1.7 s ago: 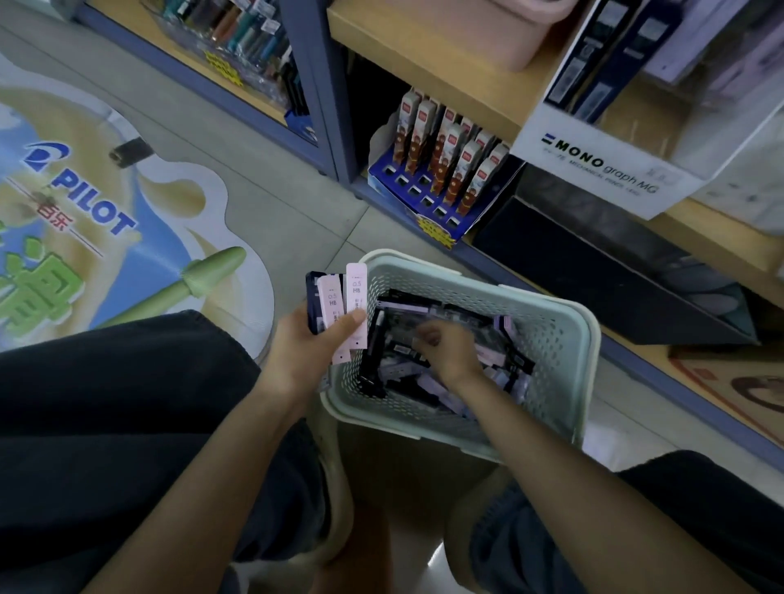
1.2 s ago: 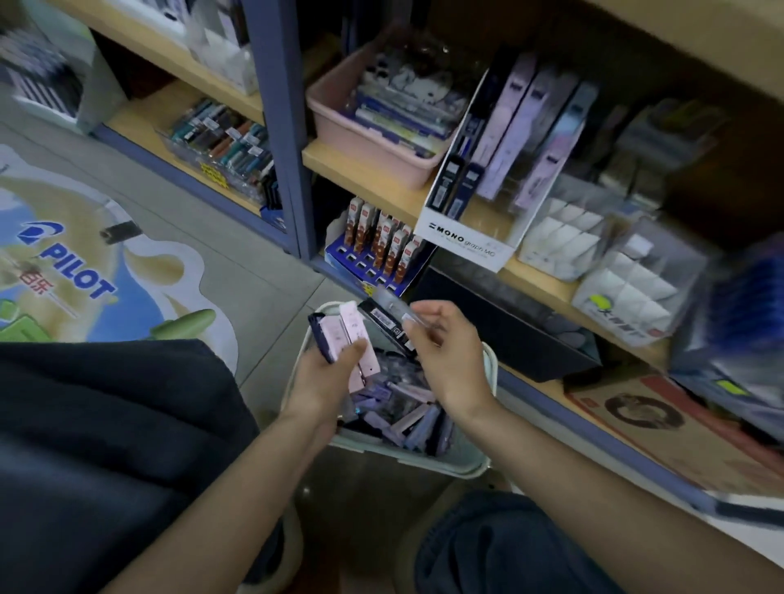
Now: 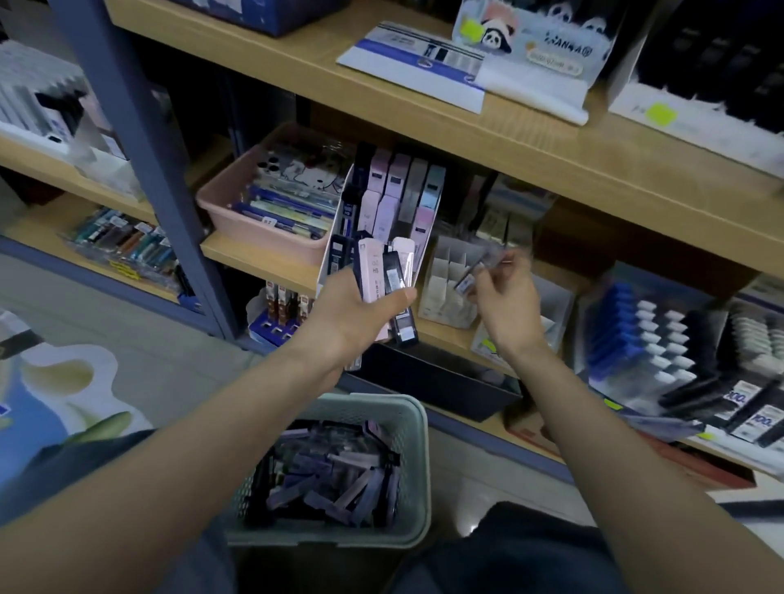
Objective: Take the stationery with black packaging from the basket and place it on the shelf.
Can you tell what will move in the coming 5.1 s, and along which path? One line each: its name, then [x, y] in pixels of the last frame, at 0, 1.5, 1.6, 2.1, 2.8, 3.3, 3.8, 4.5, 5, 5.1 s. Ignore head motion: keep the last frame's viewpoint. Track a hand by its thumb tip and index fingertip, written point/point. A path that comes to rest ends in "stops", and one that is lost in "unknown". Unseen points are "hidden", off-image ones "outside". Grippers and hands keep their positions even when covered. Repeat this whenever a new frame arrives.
black lead case: [399, 300] [402, 296] [408, 304] [490, 255] [406, 234] [385, 256] [376, 268] [371, 266] stops
pink lead case: [404, 260] [402, 247] [409, 256] [395, 267] [344, 244] [310, 237] [318, 241] [352, 260] [461, 240] [448, 227]
pink lead case: [374, 282] [382, 275] [388, 283] [374, 269] [324, 243] [289, 237] [298, 243] [330, 260] [341, 258] [342, 257]
navy lead case: [360, 257] [368, 251] [375, 258] [359, 252] [308, 221] [270, 214] [279, 220] [318, 238] [328, 238] [329, 237]
left hand: [411, 280]/[408, 266] [420, 285]/[417, 266] [430, 295]/[427, 272] [411, 269]/[401, 250] [360, 248]/[351, 229] [326, 235]/[313, 220] [331, 244]/[321, 226] [366, 271]/[364, 248] [375, 259]/[367, 262] [375, 258]/[368, 260]
right hand: [480, 263]/[486, 258] [385, 266]/[394, 272] [396, 278]/[406, 281] [481, 247]/[471, 242] [407, 222]/[409, 212] [380, 241]/[381, 225] [383, 250]/[377, 239] [355, 233]/[353, 238] [478, 217]/[481, 211] [465, 216]/[471, 209]

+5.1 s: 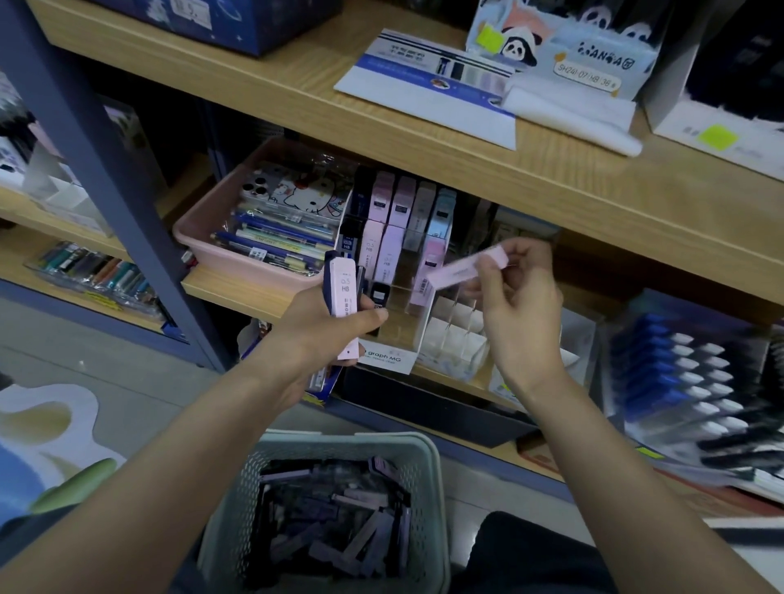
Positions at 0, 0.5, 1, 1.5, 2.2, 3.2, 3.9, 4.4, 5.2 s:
pink lead case: [467, 267] [369, 255] [369, 249] hidden hidden [368, 245] stops
pink lead case: [344, 304] [327, 292] [310, 292] [337, 295] [374, 253] hidden hidden hidden hidden
navy lead case: [328, 282] [309, 270] [294, 270] [314, 281] [292, 275] [363, 257] [393, 292] [374, 292] hidden
blue and white striped lead case: hidden hidden hidden hidden [307, 257] [324, 300] [324, 284] [290, 291] [299, 307]
left hand: [382, 304]/[374, 305] [370, 287]/[358, 289] [351, 289]/[339, 290] [364, 287]/[363, 297] [307, 253]/[319, 289] [354, 300]/[353, 301] [354, 292]/[355, 294] [286, 274]/[304, 282] [298, 279]/[315, 289]
right hand: [486, 254]/[495, 250] [377, 242]/[376, 237] [378, 244]/[378, 215] [335, 254]/[334, 262] [380, 239]/[372, 224] [385, 235]/[386, 237] [420, 288]/[416, 277] [380, 285]/[380, 274] [325, 248]/[319, 257]

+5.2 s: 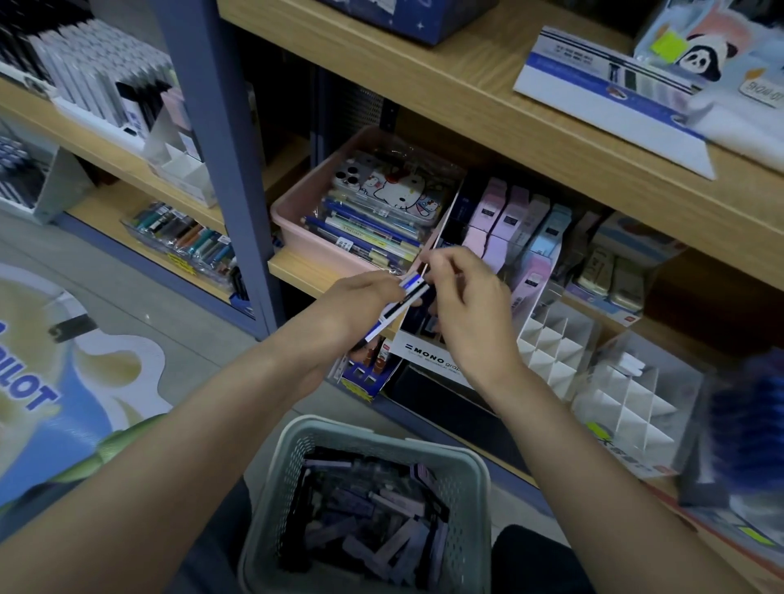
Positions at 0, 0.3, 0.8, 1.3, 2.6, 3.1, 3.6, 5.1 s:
blue and white striped lead case: [394, 309] [413, 320] [431, 352] [489, 262] hidden hidden hidden hidden
clear lead case: hidden hidden hidden hidden [409, 304] [513, 318] [616, 333] hidden
left hand: [399, 280]/[416, 294] [424, 299]/[404, 286] [460, 310]/[446, 299] [385, 294]/[400, 270] [415, 291]/[427, 282] [505, 316]/[512, 286] [533, 430]/[532, 382] [291, 483]/[284, 441]
right hand: [431, 252]/[419, 260] [421, 297]/[419, 299] [405, 356]/[432, 301] [479, 259]/[499, 245] [431, 273]/[409, 277] [538, 337]/[536, 331] [639, 327]/[646, 323] [369, 500]/[365, 471]

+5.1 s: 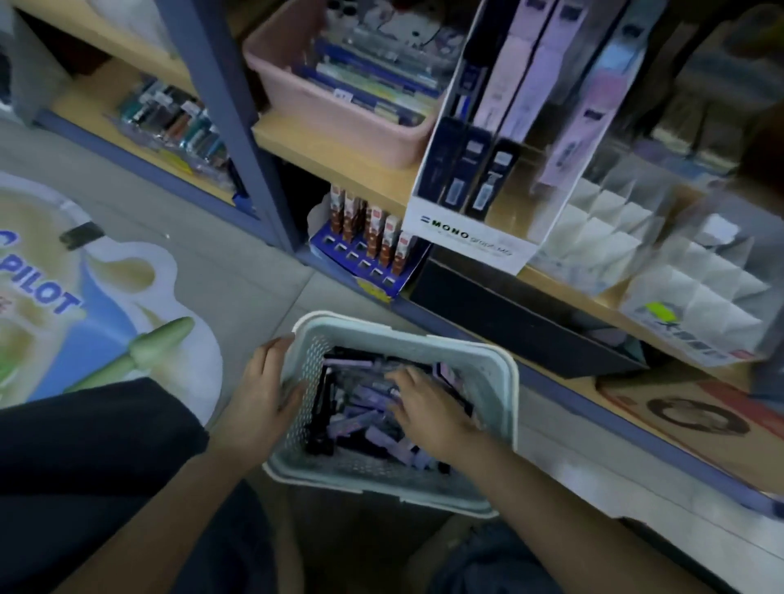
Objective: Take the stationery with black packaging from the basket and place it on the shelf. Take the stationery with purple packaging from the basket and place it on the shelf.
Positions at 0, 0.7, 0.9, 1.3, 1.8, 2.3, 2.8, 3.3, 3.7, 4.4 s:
lilac lead case: hidden [394, 449] [390, 434] [348, 381] [293, 365] [272, 361] [278, 366] [283, 387] [289, 387] [249, 375]
shiny purple lead pack: hidden hidden hidden hidden hidden hidden hidden [363, 407] [327, 383] [278, 365]
left hand: [304, 378]/[294, 337] [290, 374]/[294, 350] [287, 373]/[288, 348] [369, 390]/[379, 385] [312, 367]/[308, 394] [297, 358]/[285, 383] [300, 364]/[288, 392] [306, 390]/[290, 419] [323, 380]/[340, 373] [281, 371]/[292, 369]
right hand: [386, 394]/[383, 368] [373, 436]/[381, 429] [369, 420]/[376, 420] [339, 372]/[336, 365] [366, 373]/[352, 365] [353, 421]/[357, 393] [356, 424]/[356, 397] [378, 411]/[374, 400] [325, 375]/[325, 373] [356, 433]/[356, 410]

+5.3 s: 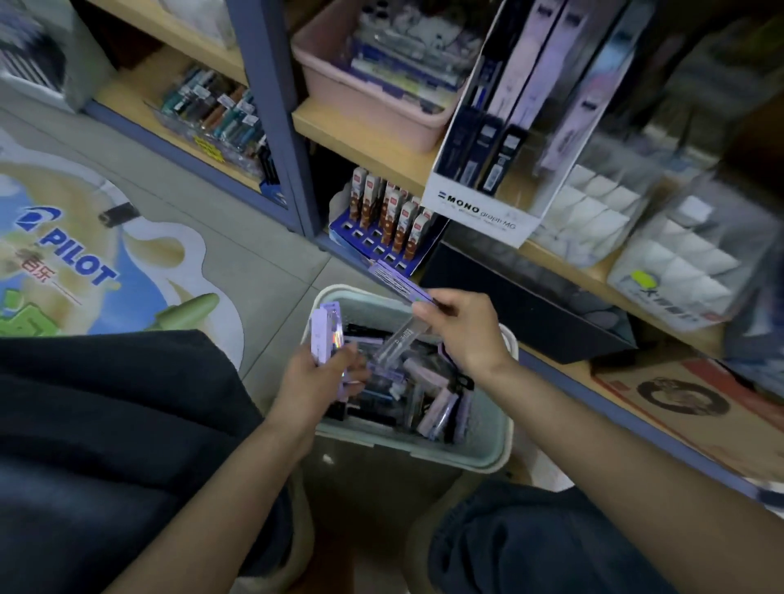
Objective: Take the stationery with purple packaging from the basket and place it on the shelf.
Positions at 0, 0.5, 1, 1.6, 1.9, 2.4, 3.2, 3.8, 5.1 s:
lilac lead case: [321, 336] [449, 301] [541, 177] [573, 198] [579, 198] [562, 171] [521, 169] [508, 248] [608, 226]
shiny purple lead pack: [337, 337] [468, 326] [572, 179] [602, 193] [604, 198] [586, 173] [545, 164] [521, 266] [638, 236]
shiny purple lead pack: [403, 285] [553, 249] [657, 255] hidden hidden hidden hidden [559, 242] hidden
clear lead case: [402, 340] [512, 346] [594, 235] [594, 245] [715, 245] [681, 153] [609, 150] hidden hidden
left hand: [354, 343]/[353, 343] [500, 339]/[487, 320] [583, 216]/[582, 159] [604, 228]/[611, 188] [611, 230]/[612, 187] [593, 199]/[594, 161] [555, 194]/[552, 161] [539, 283]/[543, 280] [635, 256]/[650, 256]
right hand: [411, 302]/[415, 296] [551, 273]/[539, 273] [674, 252]/[673, 236] [624, 210]/[601, 222] [740, 209]/[725, 214] [712, 136]/[715, 120] [623, 129]/[613, 126] [538, 224]/[524, 213] [782, 208]/[783, 196]

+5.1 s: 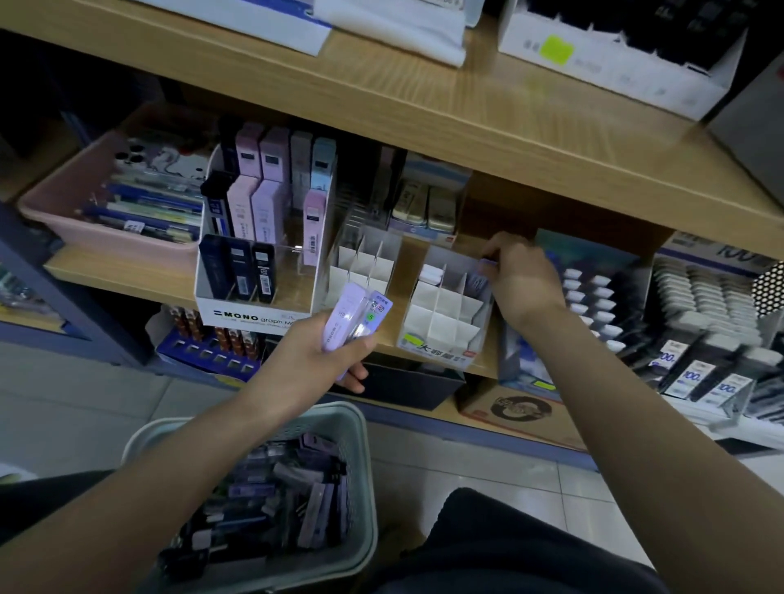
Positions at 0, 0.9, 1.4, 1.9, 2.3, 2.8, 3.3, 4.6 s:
lilac lead case: [344, 316] [343, 318] [360, 308] [379, 323] [369, 316] [322, 313] [256, 290] [299, 216]
shiny purple lead pack: [370, 318] [420, 287] [458, 311] [482, 276] hidden hidden hidden hidden
clear lead case: hidden hidden hidden [403, 328] [389, 327] [407, 301] [360, 231] hidden
left hand: [374, 335]/[383, 332] [379, 331]/[388, 316] [398, 322]/[408, 319] [411, 338]/[428, 312] [397, 336]/[394, 343] [356, 329]/[352, 342] [251, 283]/[246, 295] [253, 265]/[258, 227]
right hand: [489, 259]/[489, 249] [457, 287]/[453, 284] [477, 306]/[479, 289] [496, 258]/[498, 248] [480, 252]/[477, 226] [417, 286]/[414, 275] [367, 218]/[365, 205] [320, 202]/[310, 199]

